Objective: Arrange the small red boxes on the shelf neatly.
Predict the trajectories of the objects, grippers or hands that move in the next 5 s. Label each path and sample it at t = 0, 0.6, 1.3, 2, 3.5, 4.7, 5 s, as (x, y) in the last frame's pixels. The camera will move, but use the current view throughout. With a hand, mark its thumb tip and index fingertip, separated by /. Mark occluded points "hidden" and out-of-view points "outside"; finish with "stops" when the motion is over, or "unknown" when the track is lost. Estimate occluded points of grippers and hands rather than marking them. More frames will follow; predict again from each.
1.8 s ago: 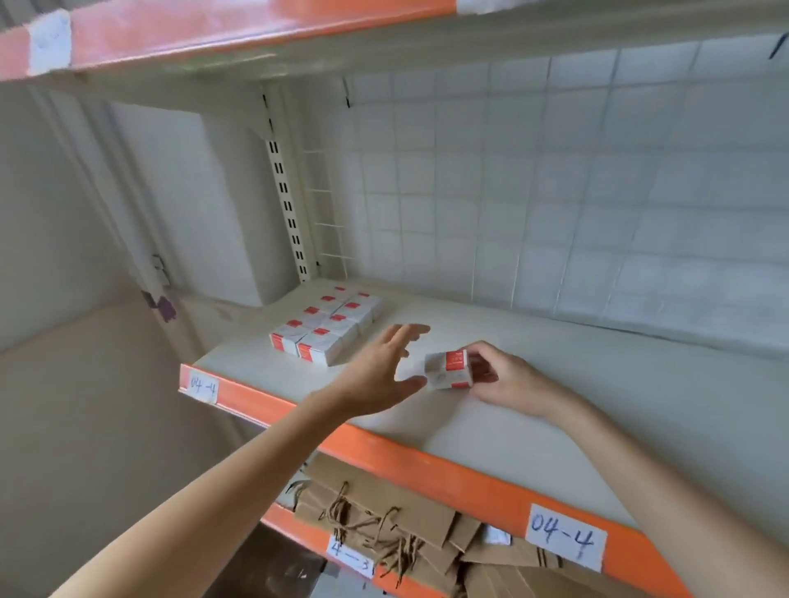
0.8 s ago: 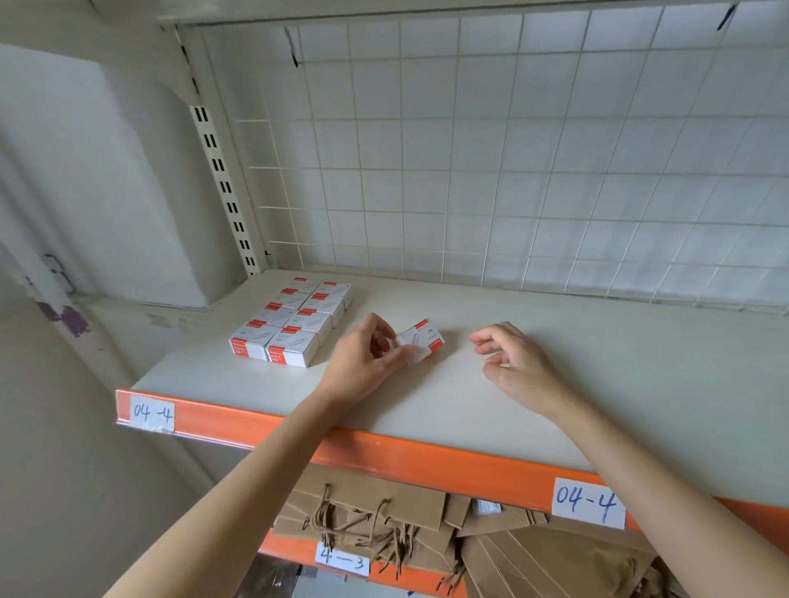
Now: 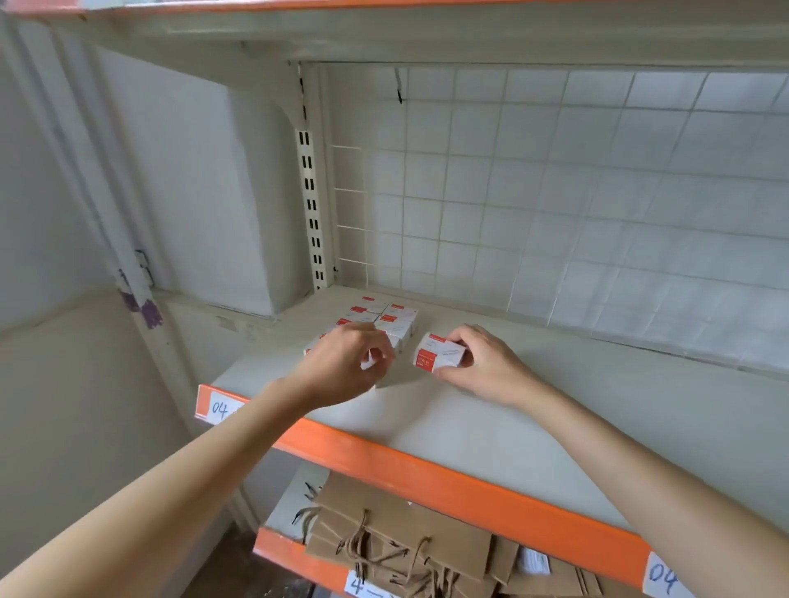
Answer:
small white and red box: (439, 354) (374, 289) (360, 293) (368, 297) stops
left hand: (387, 357)/(390, 364) (329, 323)/(336, 322) (337, 317)/(346, 316) (383, 338)/(388, 342) outside outside outside
right hand: (434, 367)/(442, 346) (372, 291)/(385, 272) (357, 299)/(371, 283) (412, 323)/(418, 302) outside outside outside

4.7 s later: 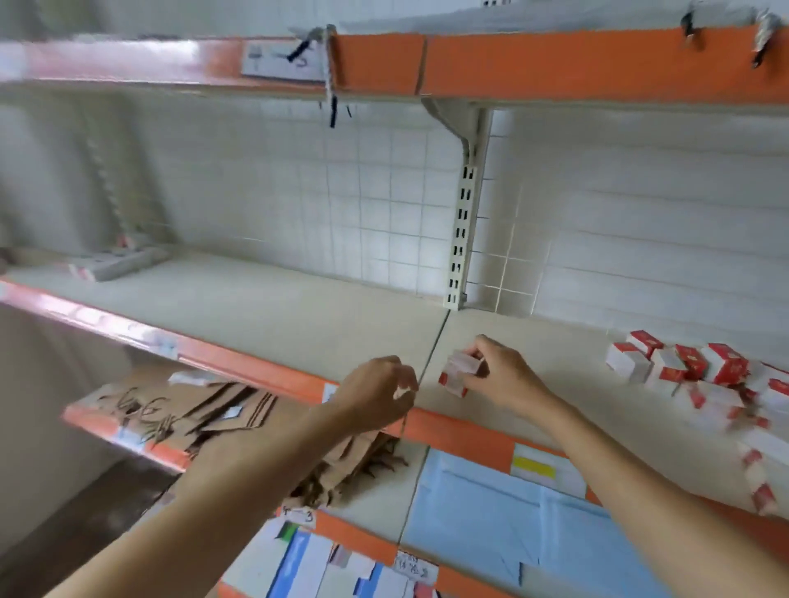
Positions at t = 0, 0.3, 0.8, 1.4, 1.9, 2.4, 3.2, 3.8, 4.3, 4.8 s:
small white and red box: (460, 372) (269, 342) (32, 360) (173, 277) (186, 277) (192, 268) (203, 270) (174, 266) (151, 241) (154, 244)
left hand: (414, 390)/(421, 387) (221, 374)/(233, 373) outside/(3, 380) (99, 289)/(109, 288) (172, 280)/(185, 268) (180, 269)/(187, 266) (202, 277)/(193, 265) (141, 272)/(153, 270) (92, 256)/(100, 259) (112, 260)/(123, 262)
right hand: (461, 374)/(466, 358) (276, 347)/(275, 332) (42, 362)/(41, 349) (178, 285)/(188, 278) (213, 280)/(206, 268) (216, 282)/(207, 268) (222, 285)/(219, 273) (168, 272)/(178, 263) (139, 247)/(158, 240) (153, 243)/(166, 240)

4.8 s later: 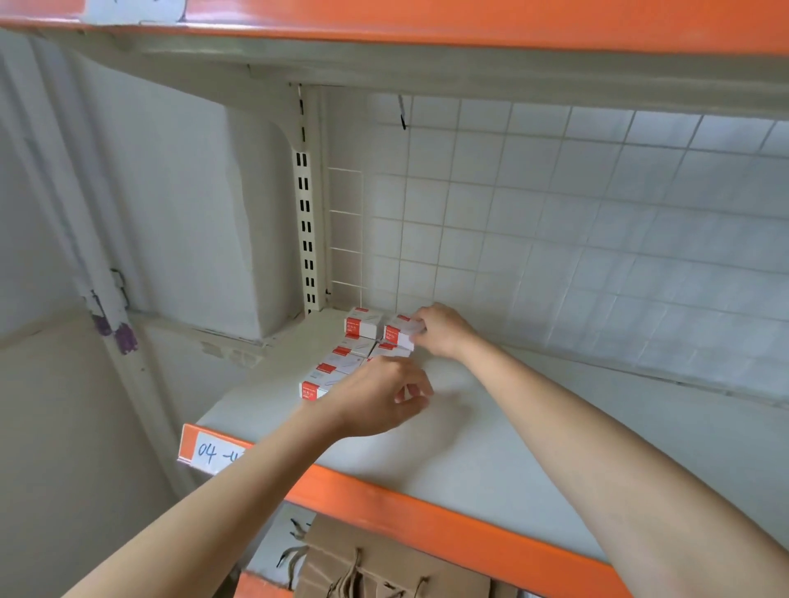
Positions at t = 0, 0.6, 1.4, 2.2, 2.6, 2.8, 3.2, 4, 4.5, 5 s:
small white and red box: hidden hidden outside outside outside outside outside (536, 447) (514, 432) (503, 428)
left hand: (427, 392)/(430, 390) (632, 467)/(625, 454) outside outside outside outside outside (495, 564)/(485, 552) (502, 439)/(478, 401) (497, 443)/(481, 404)
right hand: (411, 333)/(415, 323) (645, 418)/(618, 384) outside outside outside outside outside (538, 461)/(533, 441) (536, 418)/(528, 401) (549, 414)/(546, 416)

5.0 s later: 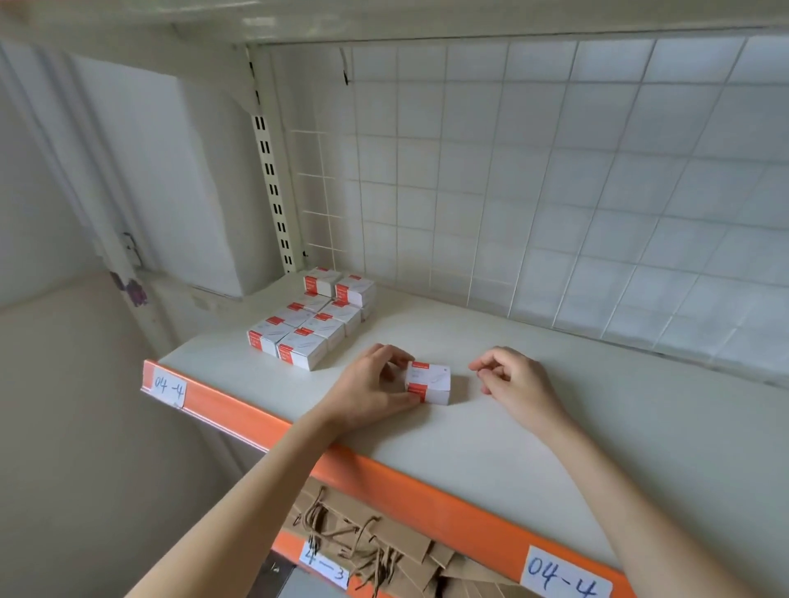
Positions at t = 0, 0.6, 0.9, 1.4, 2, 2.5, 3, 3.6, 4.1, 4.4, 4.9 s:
small white and red box: (428, 382) (424, 373) (388, 339) (304, 286) (309, 295) stops
left hand: (418, 396)/(412, 359) (408, 381)/(404, 355) (346, 351)/(355, 345) (259, 338)/(272, 335) (365, 358)/(374, 351) outside outside outside outside outside outside
right hand: (483, 373)/(473, 374) (432, 379)/(435, 355) (376, 355)/(384, 334) (293, 290)/(310, 264) (410, 354)/(402, 341) outside outside outside outside outside outside

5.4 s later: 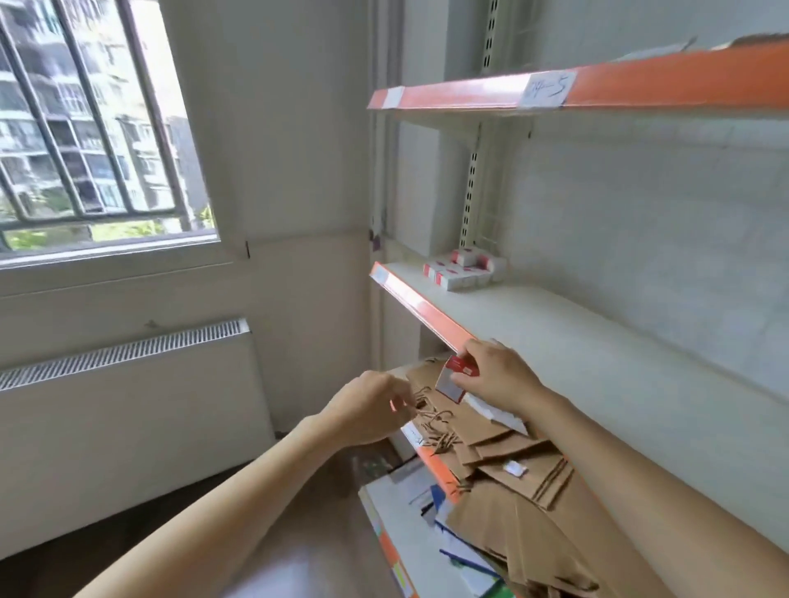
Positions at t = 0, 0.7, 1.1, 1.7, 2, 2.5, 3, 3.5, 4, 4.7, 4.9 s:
small red box with a white label: (455, 376) (507, 302) (505, 301) (499, 307) (498, 302) (512, 305) (479, 257) (496, 266) (504, 282) stops
left hand: (415, 403)/(421, 401) (458, 302)/(463, 305) (513, 290)/(488, 299) (491, 312)/(505, 298) (501, 317)/(489, 297) (491, 310)/(497, 308) (452, 276)/(454, 278) (454, 277)/(456, 279) (476, 288)/(480, 291) (627, 411)/(630, 416) (765, 544)/(775, 552)
right hand: (451, 369)/(460, 359) (510, 309)/(523, 307) (552, 329)/(552, 324) (542, 332)/(540, 326) (532, 322)/(530, 321) (504, 310)/(518, 307) (474, 259)/(486, 253) (490, 268)/(501, 262) (503, 282)/(515, 277) (706, 443)/(721, 431) outside

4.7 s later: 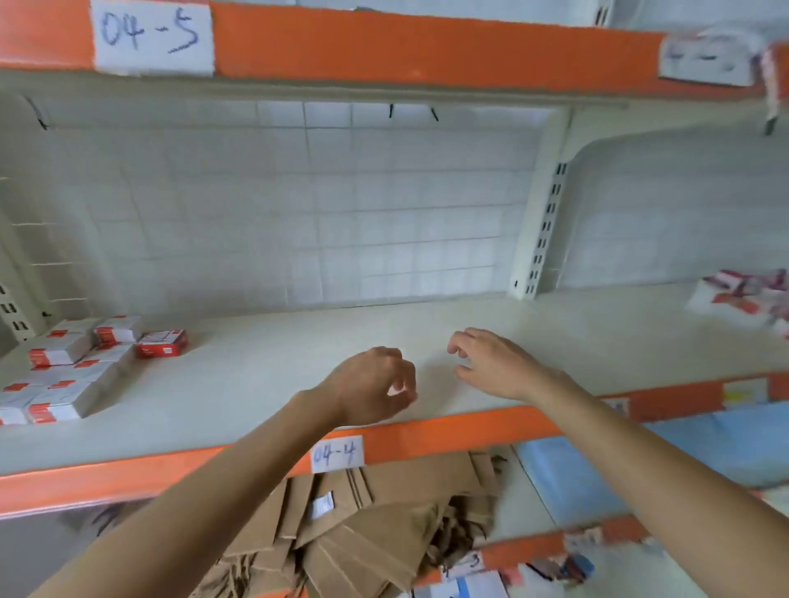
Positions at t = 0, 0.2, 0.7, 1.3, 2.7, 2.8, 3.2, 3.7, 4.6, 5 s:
small white and red box: hidden hidden outside (777, 297) (490, 442) (423, 475) (208, 507) (201, 373) (191, 364) (196, 357)
left hand: (425, 386)/(423, 387) (542, 400)/(540, 397) (722, 387)/(715, 389) (729, 320)/(725, 325) (479, 561)/(465, 570) outside outside (142, 429)/(143, 427) (197, 385)/(182, 364) (202, 386)/(199, 378)
right hand: (459, 363)/(453, 348) (579, 379)/(565, 360) (763, 395)/(751, 379) (765, 298)/(756, 293) (465, 445)/(454, 428) (410, 468)/(401, 448) (197, 500)/(203, 480) (208, 384)/(216, 375) (261, 360)/(248, 353) (231, 373)/(237, 351)

